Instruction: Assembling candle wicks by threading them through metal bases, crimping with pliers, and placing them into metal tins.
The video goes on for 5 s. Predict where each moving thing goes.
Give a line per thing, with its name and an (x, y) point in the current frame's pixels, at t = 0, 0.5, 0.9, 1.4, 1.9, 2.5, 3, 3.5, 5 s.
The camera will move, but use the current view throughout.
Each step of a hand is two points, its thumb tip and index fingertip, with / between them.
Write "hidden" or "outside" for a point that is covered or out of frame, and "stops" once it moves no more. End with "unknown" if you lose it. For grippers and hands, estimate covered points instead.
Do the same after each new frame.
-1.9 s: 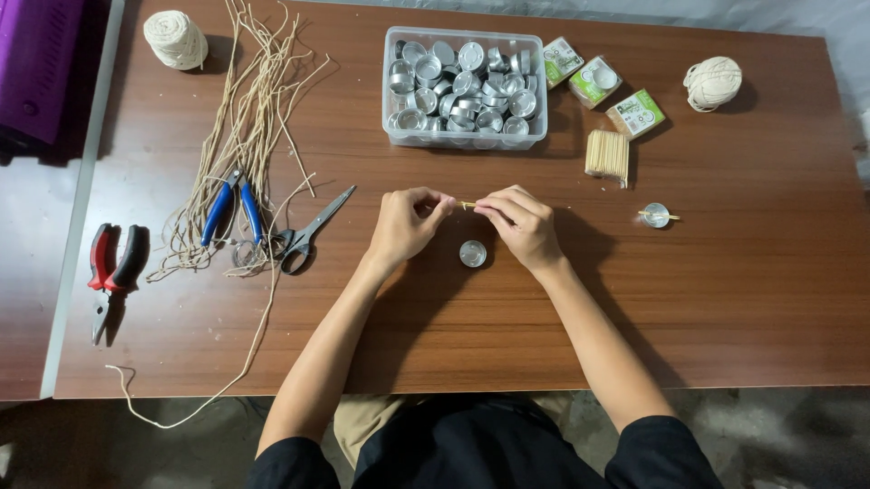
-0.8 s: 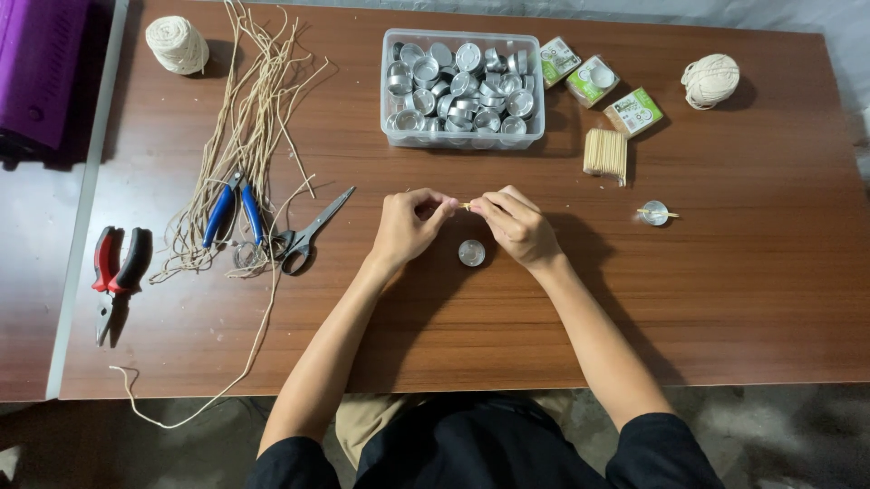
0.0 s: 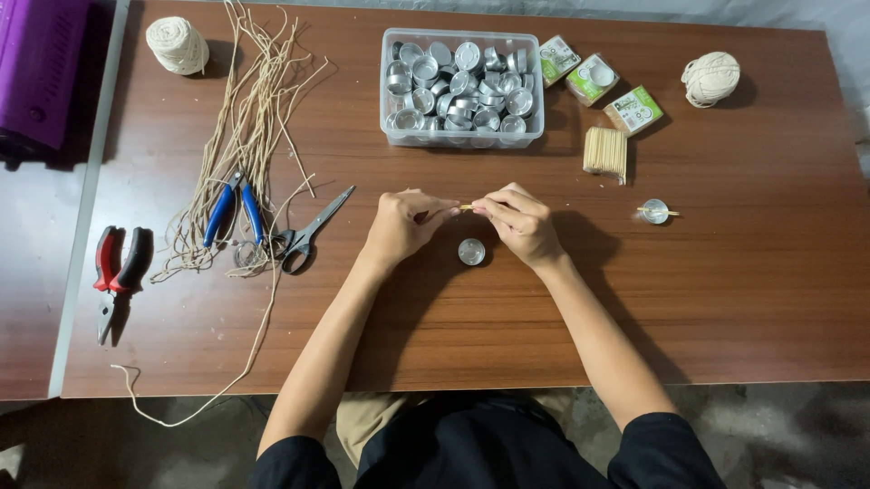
left hand: (455, 213)/(457, 207) (456, 216)/(458, 210) (456, 215)/(460, 209) (457, 214)/(458, 211) (456, 212)/(455, 213) (452, 210)/(451, 216) (457, 209)/(455, 216) (453, 210)/(453, 218) (449, 205)/(448, 191)

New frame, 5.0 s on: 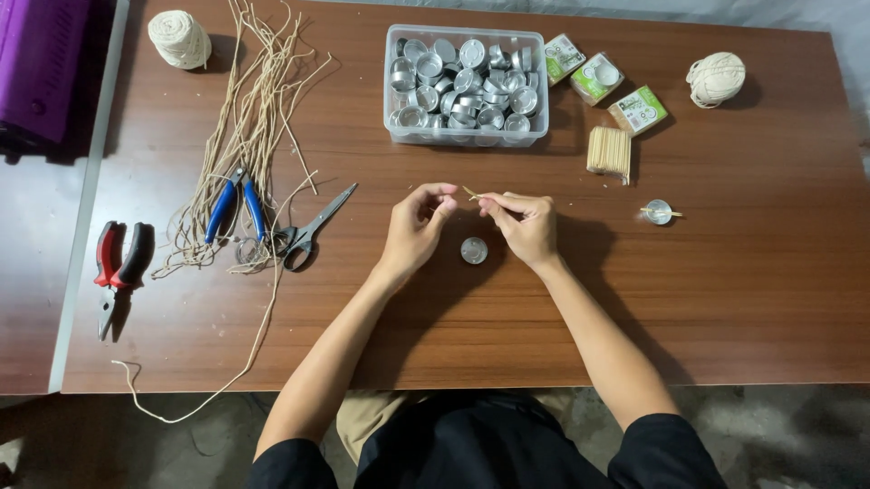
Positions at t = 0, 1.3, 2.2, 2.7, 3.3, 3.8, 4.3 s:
wooden toothpick pair with short wick: (477, 196) (474, 205) (467, 217) stops
left hand: (454, 203)/(453, 189) (465, 204)/(468, 192) (464, 223)/(464, 203) (465, 222)/(465, 214) (468, 223)/(461, 211) (465, 230)/(461, 213) (466, 223)/(466, 207)
right hand: (483, 199)/(476, 199) (478, 204)/(470, 204) (471, 223)/(468, 217) (472, 224)/(469, 214) (472, 219)/(465, 216) (475, 215)/(465, 215) (477, 212)/(468, 210)

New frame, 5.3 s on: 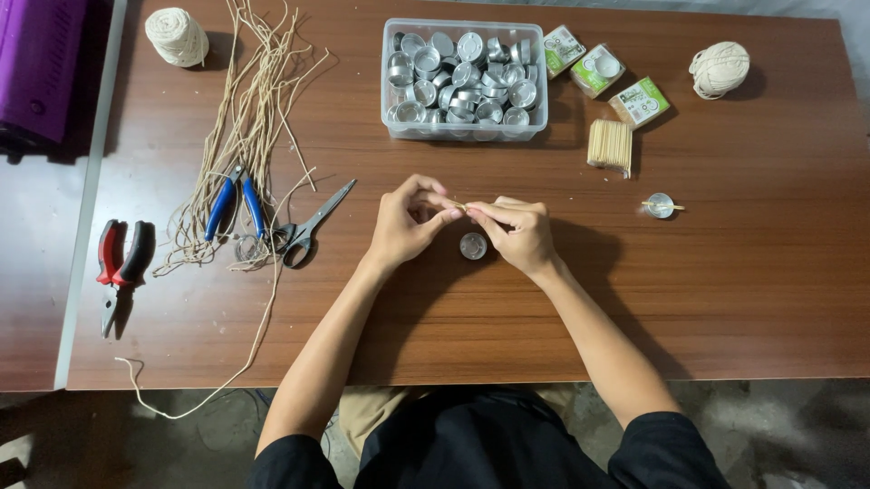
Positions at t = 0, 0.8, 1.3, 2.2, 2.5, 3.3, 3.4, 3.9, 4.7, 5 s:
wooden toothpick pair with short wick: (462, 206) (464, 202) (463, 207) (473, 224) (472, 234) (471, 200) (480, 194) (501, 186) stops
left hand: (460, 213)/(446, 193) (458, 195)/(455, 185) (456, 195)/(453, 187) (472, 215)/(469, 208) (473, 221)/(467, 210) (462, 203)/(452, 178) (457, 199)/(447, 176) (443, 189)/(430, 179) (447, 215)/(453, 220) (450, 215)/(457, 219)
right hand: (472, 209)/(465, 208) (468, 209)/(461, 203) (463, 214)/(460, 205) (473, 209)/(469, 209) (466, 218)/(464, 219) (476, 205)/(480, 192) (482, 197)/(485, 188) (496, 188)/(498, 178) (472, 219)/(468, 228) (474, 220)/(471, 229)

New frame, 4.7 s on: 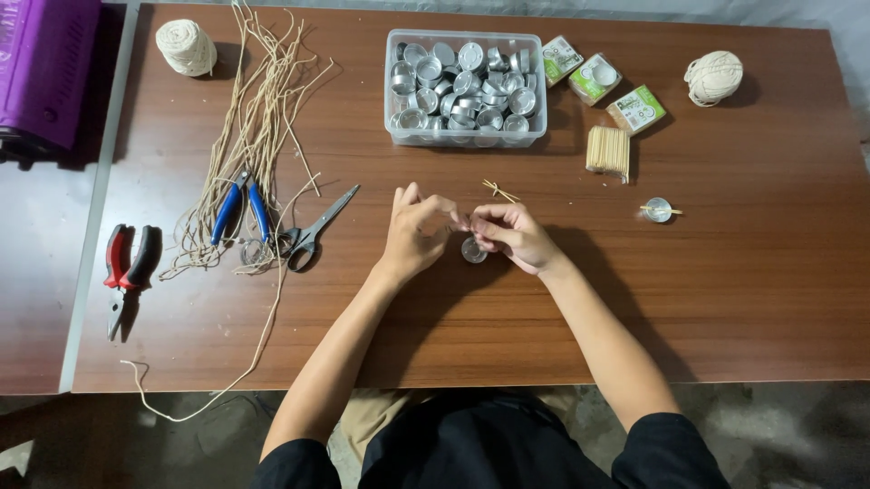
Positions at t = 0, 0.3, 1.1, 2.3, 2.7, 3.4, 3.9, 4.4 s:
wooden toothpick pair with short wick: (500, 192) (500, 192) (500, 192) (500, 192) (500, 192) (500, 192) (502, 193) (476, 209)
left hand: (449, 219)/(456, 223) (452, 219)/(459, 223) (460, 212)/(457, 213) (470, 214)/(467, 215) (470, 216)/(467, 215) (427, 189)/(427, 190) (430, 205)/(422, 199) (472, 213)/(469, 195)
right hand: (474, 223)/(469, 232) (475, 224)/(473, 233) (474, 209)/(478, 197) (475, 210)/(477, 209) (475, 211)/(474, 210) (511, 194)/(516, 180) (504, 198)/(507, 196) (478, 211)/(472, 215)

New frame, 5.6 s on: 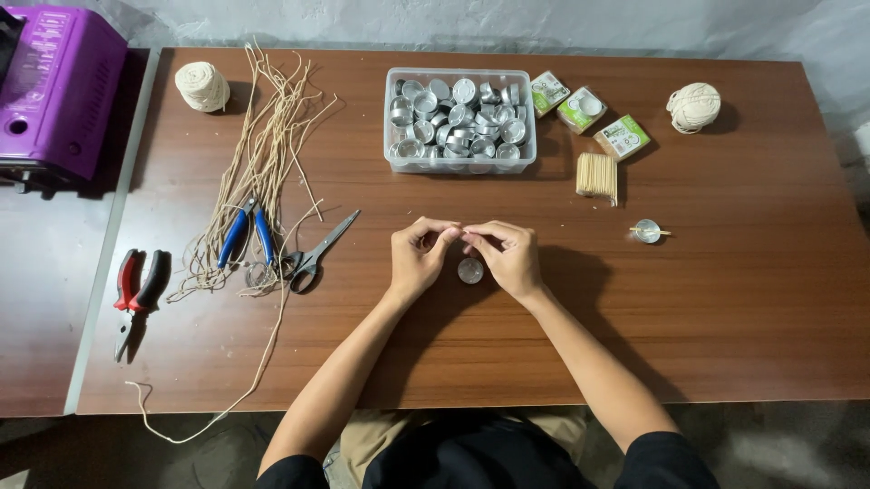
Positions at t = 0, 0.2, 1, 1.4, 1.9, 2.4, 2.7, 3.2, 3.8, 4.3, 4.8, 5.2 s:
left hand: (462, 230)/(460, 227) (462, 227)/(461, 224) (465, 232)/(462, 226) (463, 233)/(463, 223) (464, 236)/(466, 226) (462, 234)/(463, 225) (464, 239)/(460, 232) (425, 238)/(415, 217) (428, 231)/(416, 225) (451, 230)/(448, 231) stops

